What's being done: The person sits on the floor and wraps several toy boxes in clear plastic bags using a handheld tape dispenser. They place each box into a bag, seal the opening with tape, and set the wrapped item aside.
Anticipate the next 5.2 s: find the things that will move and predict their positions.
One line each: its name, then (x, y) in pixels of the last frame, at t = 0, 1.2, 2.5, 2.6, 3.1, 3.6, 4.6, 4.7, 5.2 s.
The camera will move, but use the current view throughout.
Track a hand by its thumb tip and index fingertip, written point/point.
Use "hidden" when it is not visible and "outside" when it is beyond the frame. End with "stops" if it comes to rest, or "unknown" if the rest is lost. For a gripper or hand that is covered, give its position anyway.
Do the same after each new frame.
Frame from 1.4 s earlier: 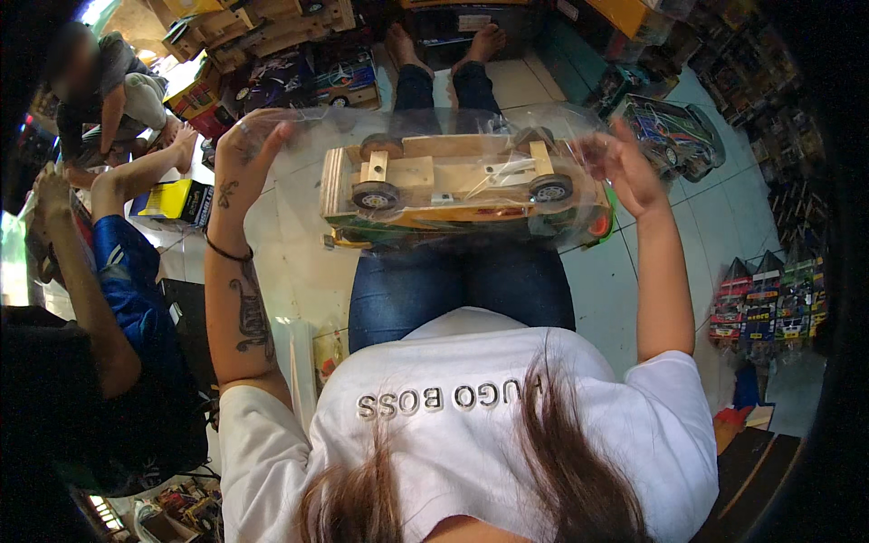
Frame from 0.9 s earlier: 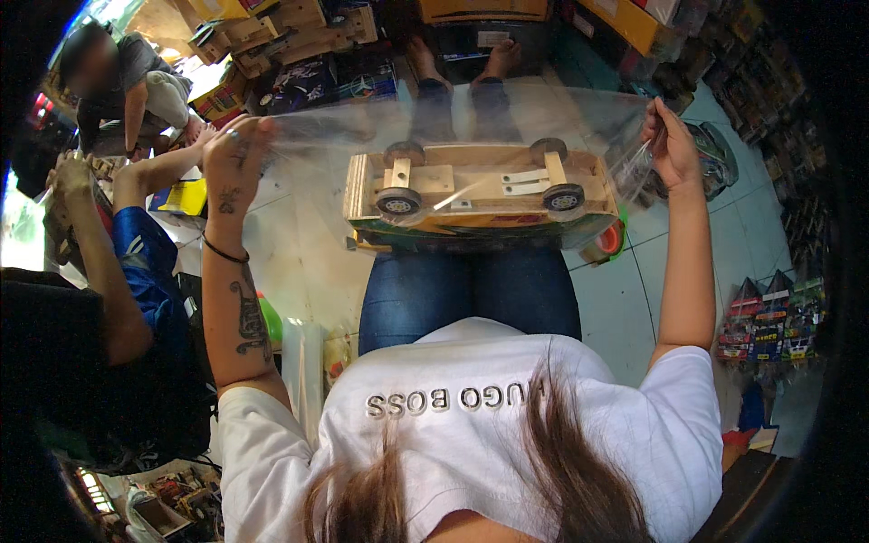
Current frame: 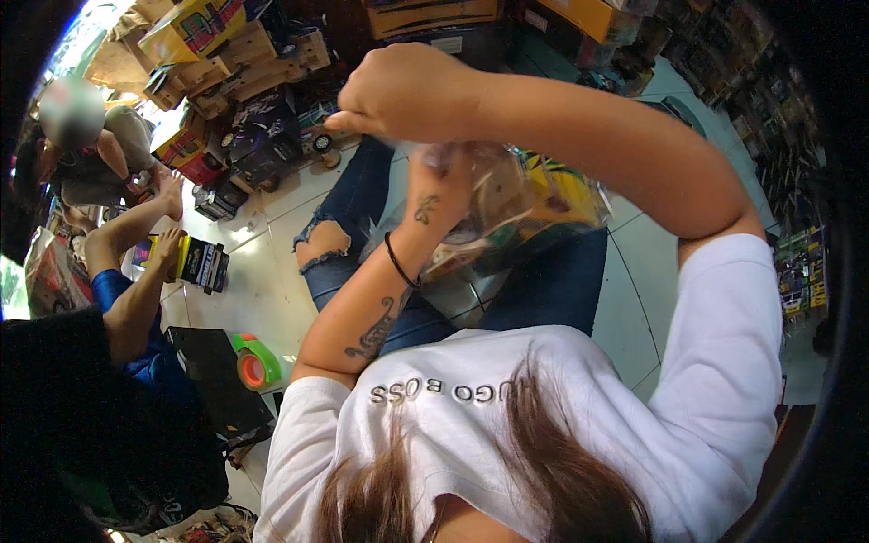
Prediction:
yellow and green wooden toy bus: (516, 210) (426, 179) (369, 204) (365, 203) (447, 172) (433, 180) (448, 153) (450, 149) (425, 165)
clear plastic bag: (489, 197) (386, 181) (346, 195) (341, 195) (415, 190) (402, 196) (349, 211) (348, 213) (348, 223)
left hand: (476, 138)/(477, 133) (276, 174)/(328, 149) (247, 216)/(260, 191) (239, 219)/(262, 196) (320, 220)/(344, 163) (318, 196)/(332, 161) (503, 206)/(438, 135) (496, 203)/(428, 135) (476, 205)/(417, 139)
right hand: (332, 132)/(368, 113) (478, 107)/(475, 95) (393, 199)/(397, 149) (412, 191)/(418, 159) (509, 89)/(519, 66) (497, 107)/(487, 86) (433, 104)/(419, 99) (434, 106)/(414, 103) (461, 138)/(428, 123)

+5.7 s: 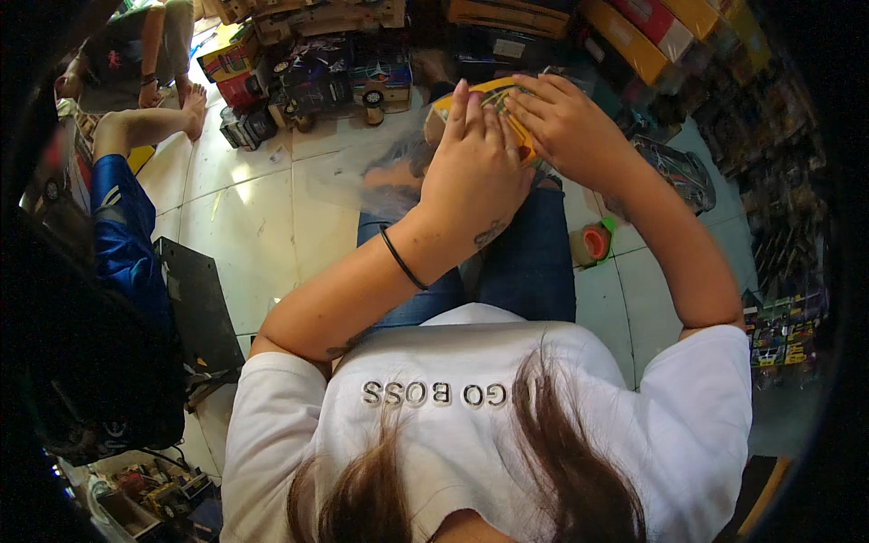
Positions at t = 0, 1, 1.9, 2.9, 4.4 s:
yellow and green wooden toy bus: (496, 119) (503, 128) (499, 128) (463, 130) (478, 133)
clear plastic bag: (407, 160) (424, 147) (411, 155) (400, 170) (455, 144)
green and orange tape dispenser: (591, 243) (591, 243) (600, 71) (543, 141) (610, 266)
left hand: (527, 171)/(513, 118) (508, 176)/(493, 138) (513, 171)/(498, 130) (515, 176)/(498, 135) (358, 161)/(347, 150)
right hand: (534, 132)/(514, 102) (617, 188)/(640, 172) (641, 70)/(638, 40) (583, 128)/(561, 76) (452, 238)/(501, 161)

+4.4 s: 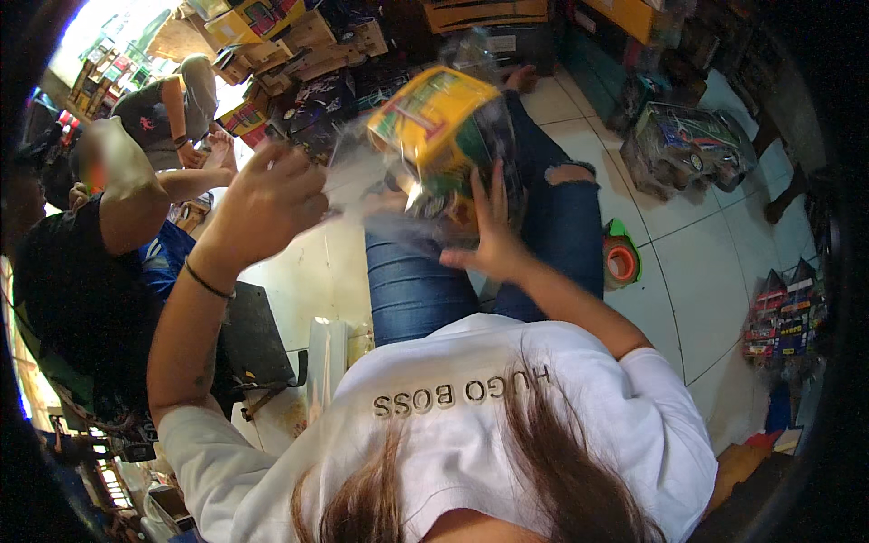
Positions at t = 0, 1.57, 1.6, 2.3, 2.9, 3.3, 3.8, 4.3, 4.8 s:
yellow and green wooden toy bus: (441, 147) (460, 203) stops
clear plastic bag: (421, 163) (449, 190) (447, 189) (459, 191) (448, 194) (467, 190) (465, 188) (451, 194) (459, 191)
left hand: (326, 200)/(316, 193) (329, 183)/(302, 175) (358, 187)/(329, 167) (442, 173)/(442, 191) (352, 181)/(345, 161) (441, 178)/(438, 179) (446, 180)/(446, 181) (353, 173)/(346, 168) (444, 170)/(445, 175)
right hand: (448, 250)/(484, 166) (468, 180)/(461, 163) (468, 179)/(463, 165) (457, 186)/(447, 173) (454, 175)/(456, 173) (513, 162)/(510, 158) (486, 176)/(472, 147) (460, 179)/(462, 177) (460, 174)/(458, 164)

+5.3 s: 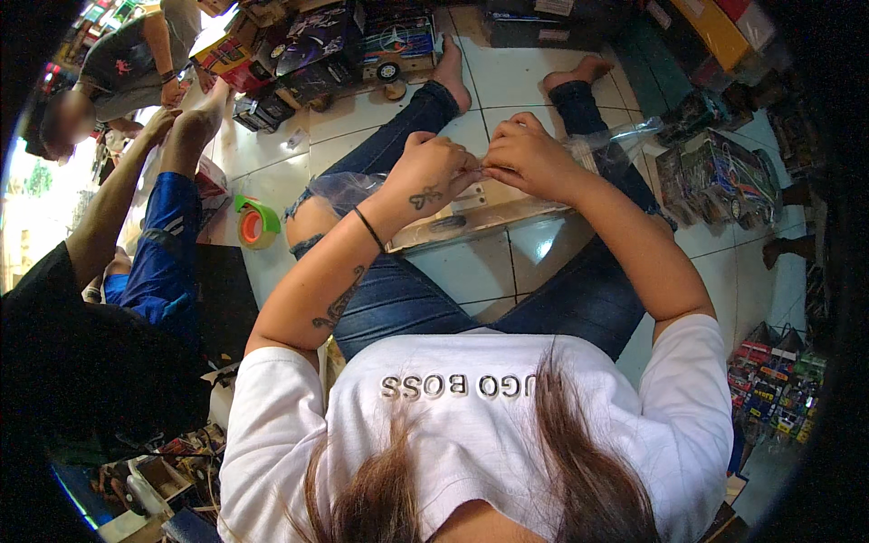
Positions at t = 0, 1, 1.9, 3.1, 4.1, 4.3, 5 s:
clear plastic bag: (486, 193) (466, 190) (483, 197) (466, 188) (479, 188) (472, 190) (489, 190)
left hand: (474, 177)/(468, 174) (284, 210)/(280, 212) (469, 175)/(464, 167) (290, 219)/(284, 216) (434, 208)/(427, 183) (313, 216)/(315, 207) (469, 185)/(468, 184)
right hand: (498, 176)/(495, 166) (484, 177)/(488, 171) (485, 186)/(487, 178) (489, 184)/(494, 180) (487, 191)/(487, 183) (483, 188)/(485, 180) (540, 176)/(544, 171)

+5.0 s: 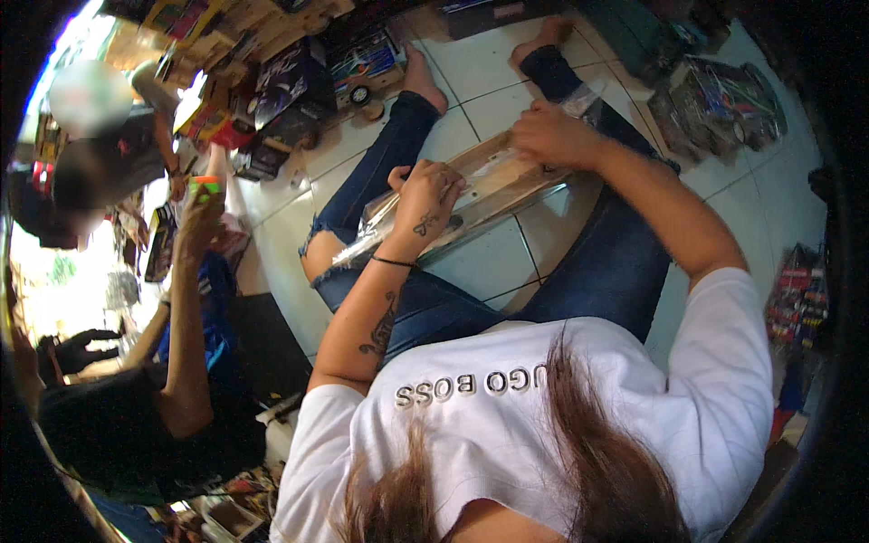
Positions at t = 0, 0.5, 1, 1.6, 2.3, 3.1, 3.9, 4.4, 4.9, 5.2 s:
yellow and green wooden toy bus: (482, 193) (490, 185) (481, 195) (486, 195) (489, 182) (476, 183) (472, 184) (473, 176) (470, 184) (470, 186)
green and orange tape dispenser: hidden hidden hidden hidden (669, 235) (476, 117) (494, 138) (491, 95) (473, 107) (470, 107)
left hand: (460, 185)/(460, 183) (456, 183)/(456, 183) (453, 183)/(453, 181) (471, 177)/(467, 177) (482, 174)/(471, 176) (475, 175)/(474, 172) stops
right hand: (529, 155)/(533, 149) (574, 125)/(573, 114) (488, 178)/(483, 160) (484, 178)/(485, 168) (664, 232)/(692, 230) (472, 102)/(461, 82) (490, 129)/(485, 107) (479, 74)/(475, 64) (450, 99)/(459, 97) (450, 100)/(457, 99)

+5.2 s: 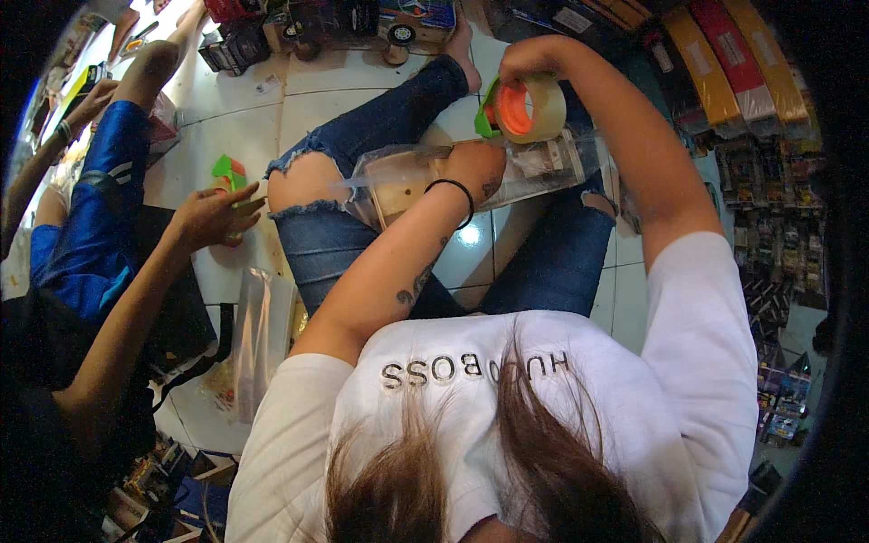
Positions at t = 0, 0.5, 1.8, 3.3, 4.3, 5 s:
yellow and green wooden toy bus: (475, 174) (475, 175) (473, 171) (479, 168) (485, 170) (582, 236)
clear plastic bag: (475, 170) (475, 171) (473, 167) (494, 161) (498, 159) (598, 192)
green and orange tape dispenser: (521, 109) (521, 118) (511, 105) (526, 253) (627, 272) (627, 272)
left hand: (490, 166)/(487, 165) (488, 167)/(485, 164) (491, 159)/(487, 160) (485, 152)/(474, 152) (500, 138)/(473, 131) (537, 235)/(520, 185)
right hand: (509, 92)/(511, 94) (514, 104)/(515, 94) (500, 88)/(505, 90) (521, 270)/(525, 238) (474, 213)/(521, 192) (657, 156)/(617, 123)

